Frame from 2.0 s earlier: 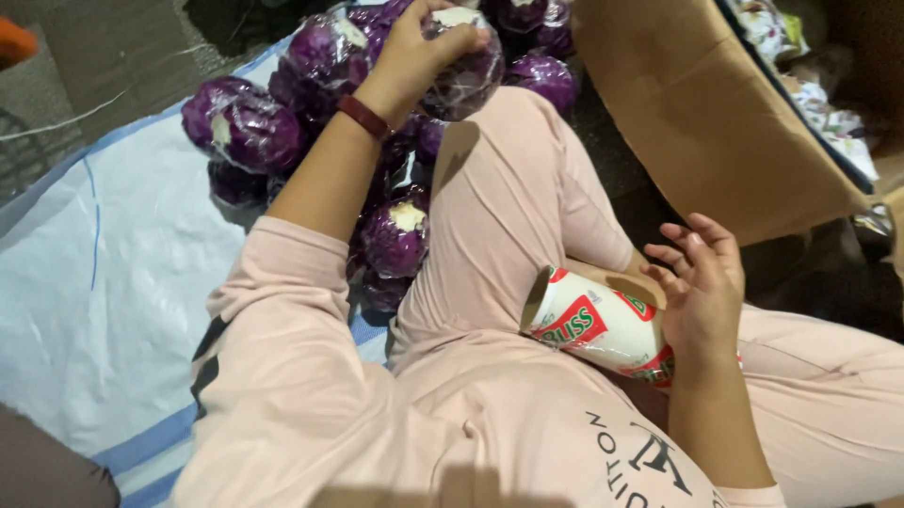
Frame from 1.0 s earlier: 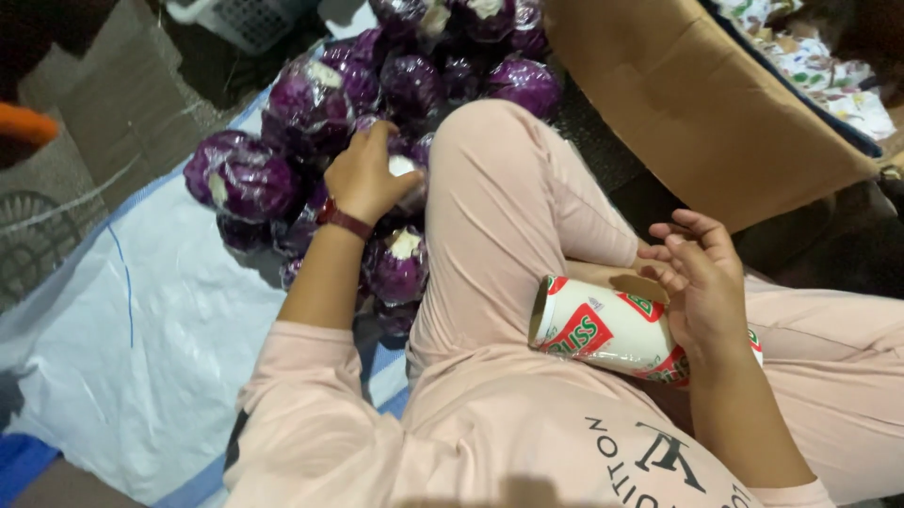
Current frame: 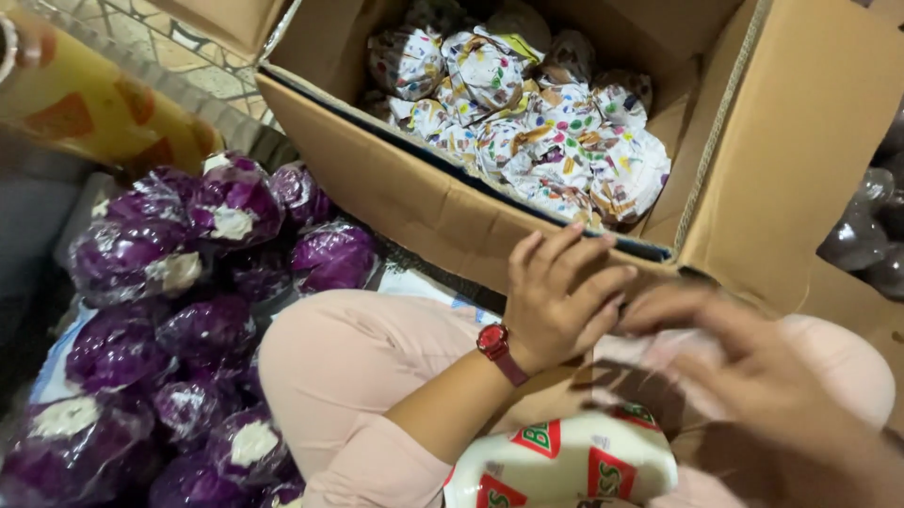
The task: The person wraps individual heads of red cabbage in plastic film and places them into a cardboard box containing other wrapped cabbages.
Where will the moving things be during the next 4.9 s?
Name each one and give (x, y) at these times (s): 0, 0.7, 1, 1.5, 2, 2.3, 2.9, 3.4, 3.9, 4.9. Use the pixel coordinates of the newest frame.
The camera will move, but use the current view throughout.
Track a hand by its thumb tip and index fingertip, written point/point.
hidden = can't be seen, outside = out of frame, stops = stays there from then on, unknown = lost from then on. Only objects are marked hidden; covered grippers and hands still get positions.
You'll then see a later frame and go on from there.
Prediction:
cabbage bundled in printed paper: (629, 172) (616, 153) (623, 158) (635, 136) (628, 126) (584, 24) (439, 124) outside outside hidden
open cardboard box: (523, 127) (520, 130) (514, 125) (506, 125) (503, 116) (486, 101) (454, 110) (454, 110) (454, 110) (521, 113)
left hand: (621, 297)/(630, 271) (633, 276)/(635, 252) (621, 272)/(631, 255) (604, 258)/(626, 255) (613, 263)/(626, 255) (564, 243)/(537, 208) (440, 196)/(415, 148) (90, 62)/(103, 1) outside (645, 293)/(629, 242)
right hand: (658, 351)/(638, 325) (606, 182)/(600, 134) (640, 215)/(621, 131) (637, 179)/(643, 107) (624, 157)/(618, 84) (600, 48)/outside (465, 154)/(507, 85) (535, 138)/(525, 106) (515, 164)/(523, 101) (619, 23)/(614, 9)

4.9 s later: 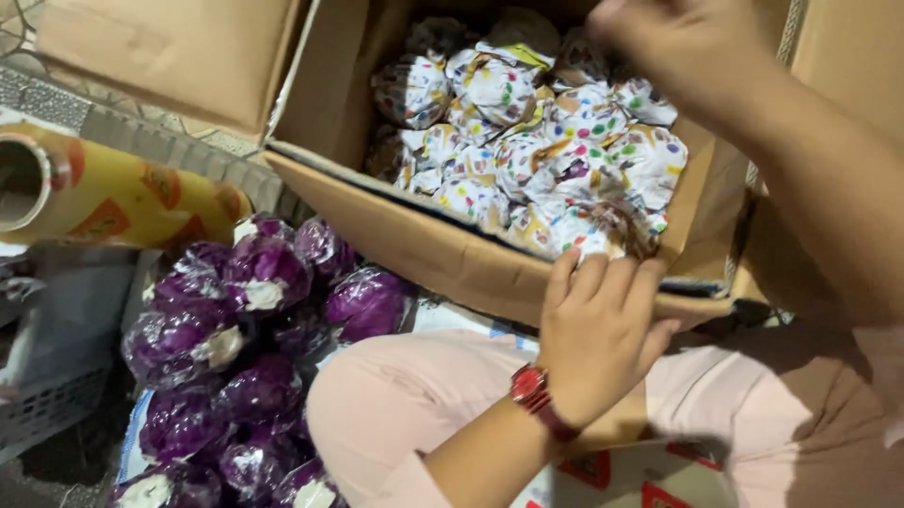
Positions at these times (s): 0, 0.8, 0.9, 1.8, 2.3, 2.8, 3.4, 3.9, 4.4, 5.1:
red cabbage head: (600, 233) (600, 233) (583, 241) (544, 106) (567, 101) (534, 128) (575, 208) (622, 240) (680, 311) (578, 212)
colorful printed paper wrapper: (600, 233) (600, 233) (583, 241) (543, 103) (564, 87) (531, 117) (574, 195) (647, 222) (690, 262) (570, 170)
open cardboard box: (523, 134) (517, 146) (512, 144) (536, 112) (527, 108) stops
left hand: (683, 320)/(657, 266) (656, 261)/(650, 262) (651, 261)/(645, 265) (680, 317)/(657, 259) (577, 233)/(470, 159) (616, 246)/(512, 197) (623, 260)/(536, 194) (631, 299)/(514, 183) (626, 363)/(582, 218) (616, 263)/(470, 172)
right hand: (611, 27)/(604, 12) (594, 196)/(547, 164) (609, 240)/(540, 229) (577, 125)/(549, 60) (665, 68)/(576, 88) (605, 112)/(549, 97) (690, 277)/(653, 165) (769, 186)/(778, 162) outside/(898, 88) (594, 232)/(605, 166)

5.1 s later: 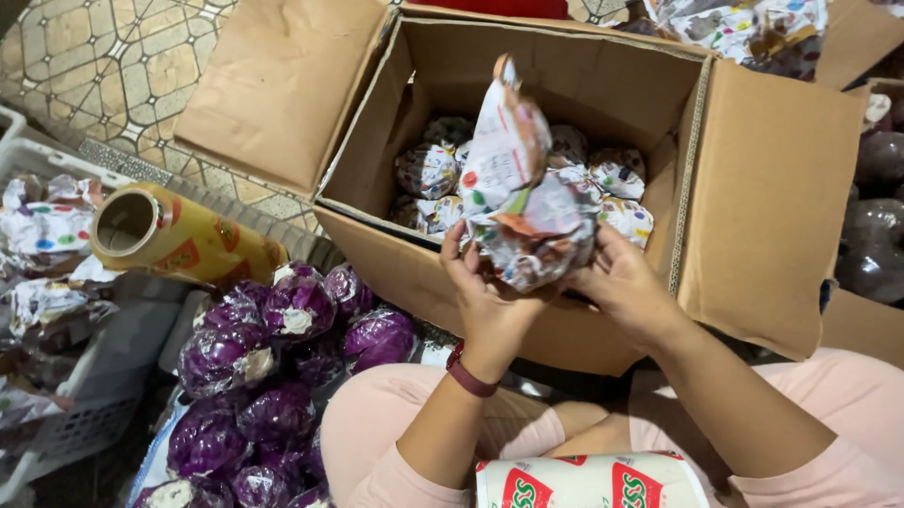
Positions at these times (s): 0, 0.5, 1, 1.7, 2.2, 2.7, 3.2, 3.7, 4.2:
red cabbage head: (530, 237) (546, 236) (537, 246) (527, 266) (520, 267) (523, 251) (542, 255) (561, 259) (552, 265)
colorful printed paper wrapper: (523, 209) (531, 198) (533, 208) (553, 227) (557, 226) (525, 219) (540, 222) stops
left hand: (567, 284)/(461, 216) (500, 255)/(526, 220) (476, 249)/(525, 236) (486, 269)/(539, 273) (499, 280)/(546, 271) (497, 279)/(539, 252) (518, 281)/(548, 253) (504, 265)/(548, 245) (505, 261)/(543, 258)
right hand: (550, 261)/(560, 217) (578, 263)/(570, 211) (597, 250)/(597, 217) (619, 216)/(608, 214) (620, 217)/(622, 223) (600, 257)/(621, 235) (634, 224)/(623, 237) (655, 215)/(641, 229) (629, 222)/(621, 224)

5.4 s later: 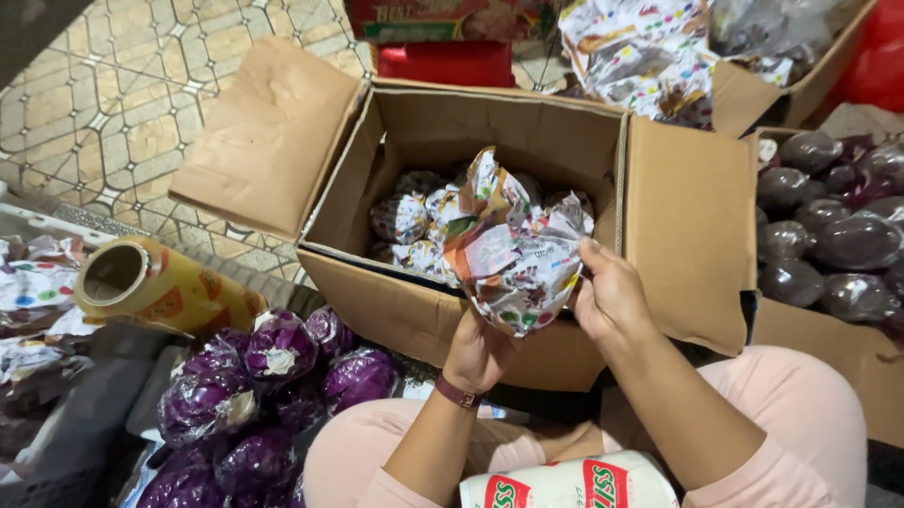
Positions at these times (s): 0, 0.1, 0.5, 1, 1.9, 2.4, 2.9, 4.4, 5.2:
red cabbage head: (520, 279) (522, 283) (513, 286) (500, 272) (447, 255) (438, 264) (439, 272) (486, 285) (450, 267)
colorful printed paper wrapper: (516, 254) (518, 256) (512, 257) (495, 264) (487, 263) (490, 264) (482, 258) (440, 242) (468, 272)
left hand: (475, 285)/(506, 282) (474, 289)/(507, 284) (467, 303)/(489, 292) (454, 293)/(488, 270) (425, 283)/(442, 277) (409, 300)/(434, 300) (446, 309)/(450, 281) (444, 304)/(449, 301) (413, 306)/(438, 309)
right hand: (584, 237)/(578, 243) (584, 239)/(576, 245) (583, 248)/(568, 251) (548, 280)/(551, 245) (545, 293)/(545, 300) (561, 285)/(560, 288) (585, 255)/(574, 266) (538, 311)/(544, 260) (528, 296)/(534, 292)

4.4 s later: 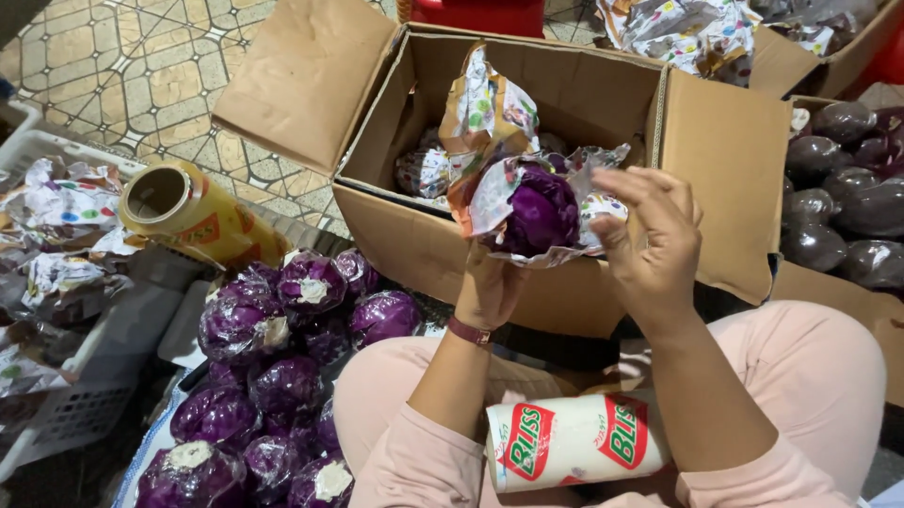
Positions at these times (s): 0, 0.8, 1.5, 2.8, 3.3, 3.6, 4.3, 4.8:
red cabbage head: (537, 212) (504, 189) (505, 191) (594, 218) (739, 220) (847, 185) (835, 224) hidden
colorful printed paper wrapper: (494, 167) (517, 201) (456, 175) (539, 161) (701, 23) hidden hidden hidden
white Bliss plastic film roll: (576, 439) (576, 439) (576, 439) (576, 439) (576, 439) (576, 439) (623, 363) (677, 480)
left hand: (493, 230)/(499, 226) (464, 228)/(490, 231) (474, 223)/(483, 200) (529, 177)/(517, 195) outside outside/(778, 0) (588, 412)/(574, 331) (645, 500)/(617, 416)
right hand: (600, 223)/(604, 179) (571, 231)/(577, 228) (619, 220)/(619, 191) (623, 213)/(606, 206) (783, 234)/(747, 210) (865, 209)/(857, 192) (876, 230)/(816, 200) (811, 253)/(785, 252)

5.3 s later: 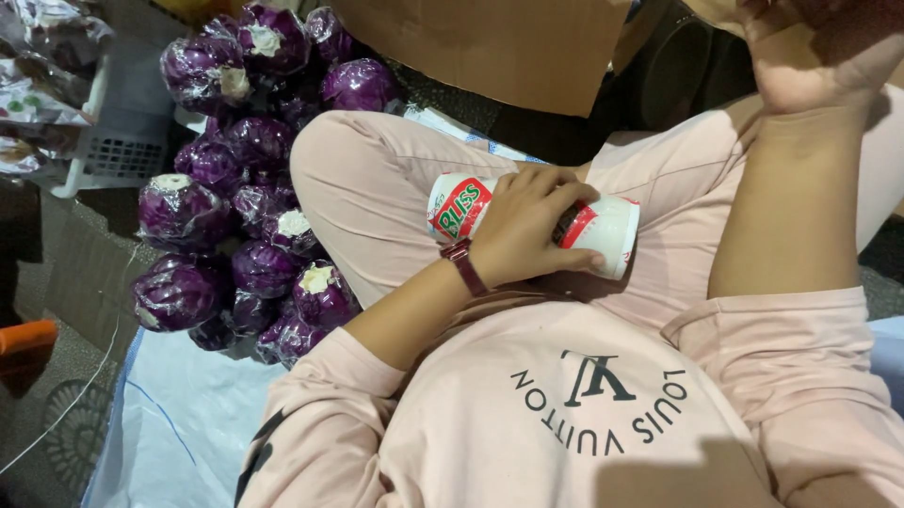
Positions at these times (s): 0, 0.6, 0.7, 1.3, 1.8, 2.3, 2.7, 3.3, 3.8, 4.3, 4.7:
red cabbage head: hidden outside outside outside outside outside outside (588, 87) (533, 199) (523, 236) (515, 263)
white Bliss plastic film roll: (534, 223) (534, 225) (534, 227) (534, 218) (536, 223) (540, 228) (544, 219) (538, 244) (525, 279) (530, 301) (529, 291)
left hand: (602, 263)/(591, 196) (609, 226)/(606, 204) (613, 218)/(608, 212) (621, 209)/(615, 200) (575, 237)/(565, 226) (559, 251)/(549, 238) (544, 213)/(551, 211) (616, 302)/(618, 288) (605, 263)/(624, 296) (575, 256)/(583, 258) (523, 185)/(524, 183)
right hand: outside outside outside outside outside outside outside (636, 96)/(626, 104) (565, 190)/(525, 161) (564, 239)/(533, 207) (545, 255)/(514, 222)

